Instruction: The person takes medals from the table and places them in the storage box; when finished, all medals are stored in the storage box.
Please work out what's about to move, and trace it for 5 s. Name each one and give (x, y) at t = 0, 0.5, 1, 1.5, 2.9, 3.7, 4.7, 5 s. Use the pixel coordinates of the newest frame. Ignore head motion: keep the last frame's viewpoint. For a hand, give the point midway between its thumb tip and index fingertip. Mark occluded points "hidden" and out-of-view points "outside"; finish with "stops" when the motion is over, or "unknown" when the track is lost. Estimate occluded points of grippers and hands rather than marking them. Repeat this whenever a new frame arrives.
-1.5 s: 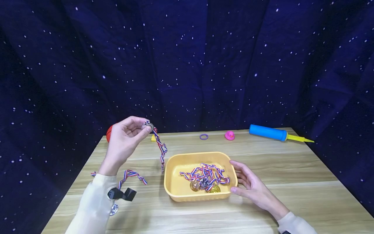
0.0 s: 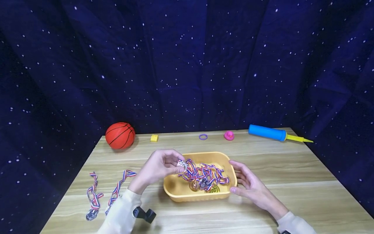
silver medal with striped ribbon: (182, 166) (191, 180) (191, 189) (189, 192) stops
silver medal with striped ribbon: (112, 210) (112, 210) (112, 210) (112, 210) (112, 210) (112, 210) (119, 205) (120, 203)
left hand: (181, 164) (189, 179) (189, 183) (188, 172) (131, 168) (119, 198) (121, 204) (122, 203)

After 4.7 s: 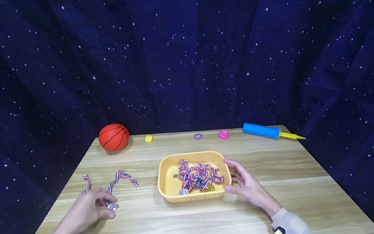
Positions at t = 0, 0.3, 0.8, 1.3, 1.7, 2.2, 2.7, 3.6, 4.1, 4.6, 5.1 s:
silver medal with striped ribbon: (112, 207) (114, 206) (121, 200) (126, 190) (130, 177) (135, 156) (146, 138) (168, 141) (175, 166) (180, 178) (177, 187)
left hand: (115, 206) (117, 205) (122, 199) (125, 189) (128, 174) (134, 154) (144, 137) (167, 142) (172, 164) (176, 175) (176, 177)

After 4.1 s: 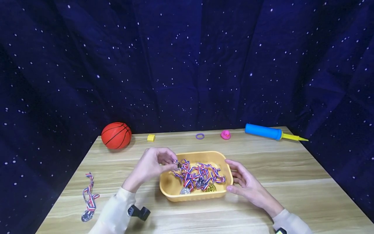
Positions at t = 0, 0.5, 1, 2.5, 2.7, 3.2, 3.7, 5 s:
silver medal with striped ribbon: (177, 165) (181, 177) (178, 186) stops
silver medal with striped ribbon: (87, 216) (87, 216) (87, 216) (87, 216) (87, 216) (87, 216) (94, 213) (95, 206)
left hand: (174, 163) (178, 175) (178, 176) (110, 172) (101, 181) (97, 201) (98, 208) (100, 203)

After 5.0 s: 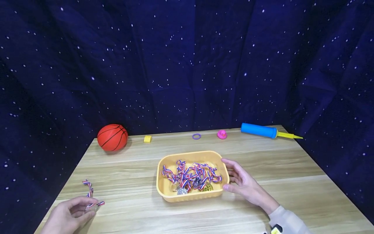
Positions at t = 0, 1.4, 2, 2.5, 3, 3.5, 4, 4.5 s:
silver medal with striped ribbon: (91, 208) (107, 168) (132, 147) (158, 136) (188, 136) (207, 151) (211, 174) (215, 184)
left hand: (97, 205) (111, 168) (133, 148) (158, 137) (187, 137) (203, 151) (206, 171) unknown

